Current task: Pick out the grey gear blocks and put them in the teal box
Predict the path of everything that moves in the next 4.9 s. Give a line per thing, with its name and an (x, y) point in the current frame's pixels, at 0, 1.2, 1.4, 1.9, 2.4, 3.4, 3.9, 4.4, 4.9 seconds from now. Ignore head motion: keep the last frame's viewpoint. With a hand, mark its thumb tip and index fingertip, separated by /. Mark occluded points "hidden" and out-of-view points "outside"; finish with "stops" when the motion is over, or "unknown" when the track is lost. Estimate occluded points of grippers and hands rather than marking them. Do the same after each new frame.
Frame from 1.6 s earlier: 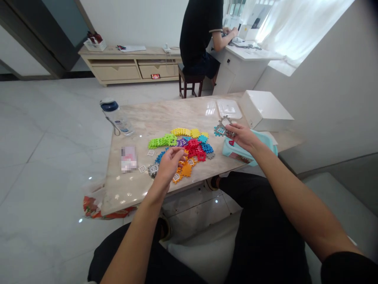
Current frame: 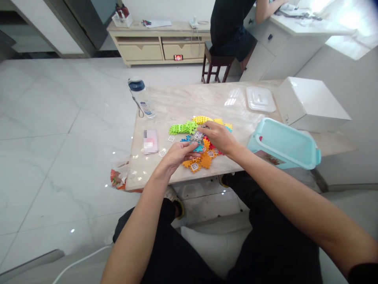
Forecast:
teal gear block: (189, 142) hidden hidden (180, 129) (173, 128) (232, 105) (221, 116) (204, 127) (204, 127)
left hand: (201, 143)/(198, 148) (197, 150)/(195, 152) (201, 149)/(197, 150) (187, 127)/(183, 128) (173, 124)/(176, 128) (183, 131)/(182, 130) (192, 135)/(189, 133) (199, 133)/(196, 130) (216, 130)/(212, 128)
right hand: (206, 131)/(196, 133) (191, 146)/(186, 132) (192, 143)/(187, 136) (209, 128)/(208, 123) (195, 137)/(191, 131) (223, 110)/(228, 97) (212, 121)/(220, 113) (267, 111)/(264, 109) (257, 146)/(253, 136)

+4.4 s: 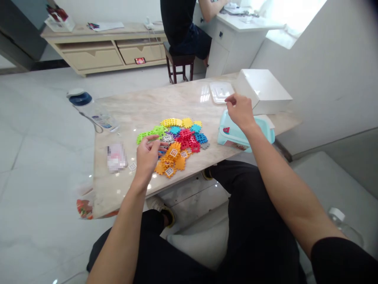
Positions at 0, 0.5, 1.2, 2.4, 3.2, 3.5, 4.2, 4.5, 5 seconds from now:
stack of grey gear blocks: (145, 168) (145, 168) (145, 168) (145, 168) (145, 168) (145, 168) (149, 166) (145, 160) (146, 166)
teal gear block: hidden (224, 132) (233, 117) (147, 148) (160, 154) stops
red gear block: (226, 130) (228, 126) (230, 119) (159, 133) (181, 134) stops
left hand: (162, 140)/(160, 138) (179, 134)/(176, 132) (191, 132)/(192, 131) (146, 144)/(148, 146) (140, 152)/(137, 146) (152, 170)/(148, 158) (153, 171)/(153, 160) (156, 161)/(149, 154) (152, 170)/(145, 159)
right hand: (224, 106)/(222, 104) (227, 138)/(223, 130) (230, 124)/(231, 120) (159, 137)/(159, 138) (177, 129)/(179, 130) (180, 131)/(183, 132) (191, 128)/(192, 129) (184, 130)/(182, 130) (158, 154)/(157, 155)

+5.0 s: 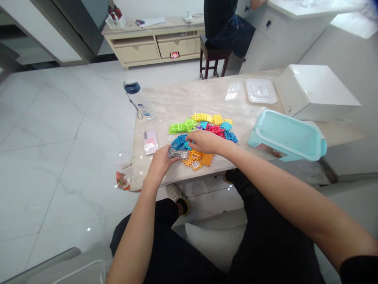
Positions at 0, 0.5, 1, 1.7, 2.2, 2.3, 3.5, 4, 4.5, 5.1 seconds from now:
grey open-centre gear ring: hidden hidden (170, 144) (143, 135) (146, 134) (145, 134) (179, 137) hidden hidden hidden
stack of grey gear blocks: (175, 153) (171, 153) (173, 158) (157, 160) (161, 155) (159, 152) (192, 135) (192, 143) (188, 147) (183, 152)
left hand: (179, 158)/(175, 147) (171, 157)/(172, 145) (176, 147)/(171, 133) (143, 134)/(139, 133) (147, 133)/(144, 133) (146, 133)/(143, 133) (186, 135)/(181, 133) (188, 141)/(192, 142) (188, 143)/(194, 143) (182, 136)/(188, 139)
right hand: (189, 144)/(187, 145) (187, 143)/(187, 146) (171, 143)/(175, 146) (158, 163)/(159, 156) (160, 159)/(158, 154) (160, 154)/(158, 150) (190, 139)/(194, 133) (192, 151)/(185, 136) (187, 157)/(178, 139) (183, 158)/(178, 148)

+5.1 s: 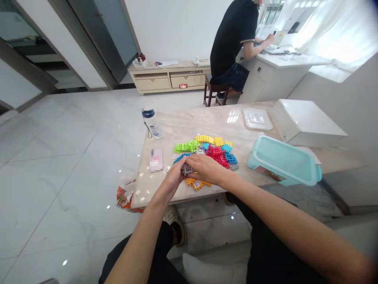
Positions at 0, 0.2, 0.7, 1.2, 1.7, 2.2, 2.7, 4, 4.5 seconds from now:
grey open-centre gear ring: hidden hidden hidden hidden hidden hidden (152, 154) (196, 151) (188, 153)
stack of grey gear blocks: (187, 170) (189, 159) (188, 160) (189, 161) (187, 163) (189, 162) (182, 171) hidden hidden
left hand: (187, 155)/(192, 158) (188, 156)/(192, 160) (189, 159)/(192, 161) (187, 159)/(192, 161) (185, 164)/(193, 163) (186, 163)/(190, 162) (153, 153)/(151, 154) (197, 154)/(192, 152) (190, 156)/(187, 153)
right hand: (187, 176)/(183, 166) (189, 168)/(185, 154) (187, 171)/(180, 154) (190, 172)/(181, 152) (187, 173)/(179, 157) (187, 171)/(182, 158) (175, 164)/(174, 156) (193, 154)/(198, 157) (187, 149)/(185, 157)

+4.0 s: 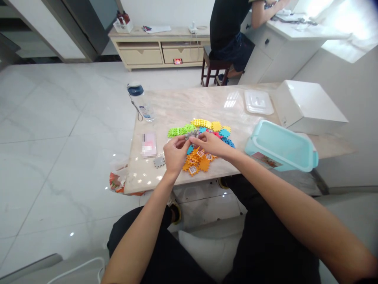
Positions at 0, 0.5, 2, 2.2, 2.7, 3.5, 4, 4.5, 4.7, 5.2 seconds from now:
grey open-centre gear ring: (192, 136) (183, 138) hidden hidden hidden hidden hidden hidden hidden hidden
stack of grey gear blocks: hidden hidden (189, 145) (192, 141) (187, 144) (186, 144) (185, 146) (186, 147) (180, 150) (184, 147)
left hand: (193, 139)/(188, 137) (186, 141)/(182, 138) (187, 151)/(189, 146) (191, 149)/(189, 144) (190, 151)/(183, 140) (188, 150)/(184, 139) (183, 146)/(184, 139) (189, 156)/(180, 139) (191, 157)/(184, 140) (188, 153)/(185, 138)
right hand: (188, 140)/(194, 143) (182, 134)/(180, 143) (185, 132)/(187, 146) (187, 128)/(188, 143) (183, 132)/(186, 150) (183, 129)/(183, 148) (182, 131)/(183, 143) (180, 133)/(181, 148) (178, 138)/(180, 153) (180, 139)/(178, 148)

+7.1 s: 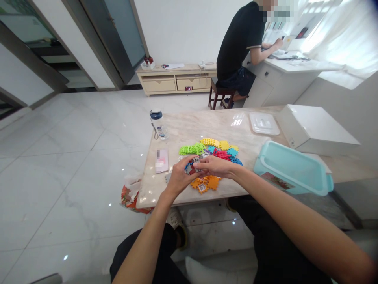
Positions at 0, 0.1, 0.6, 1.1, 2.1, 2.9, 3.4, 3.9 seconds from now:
stack of grey gear blocks: (194, 164) (192, 162) (197, 166) (196, 168) (194, 160) (197, 161) (194, 162) (197, 157)
left hand: (203, 171)/(198, 157) (200, 168)/(195, 156) (200, 167)/(201, 169) (196, 166)/(200, 169) (191, 158)/(194, 162) (193, 160)/(197, 162) (192, 159)/(194, 162) (187, 154)/(191, 157)
right hand: (193, 166)/(193, 173) (194, 165)/(193, 169) (196, 177)/(188, 161) (193, 180)/(187, 163) (192, 171)/(188, 156) (194, 171)/(188, 156) (192, 173)/(187, 156) (195, 166)/(193, 152)

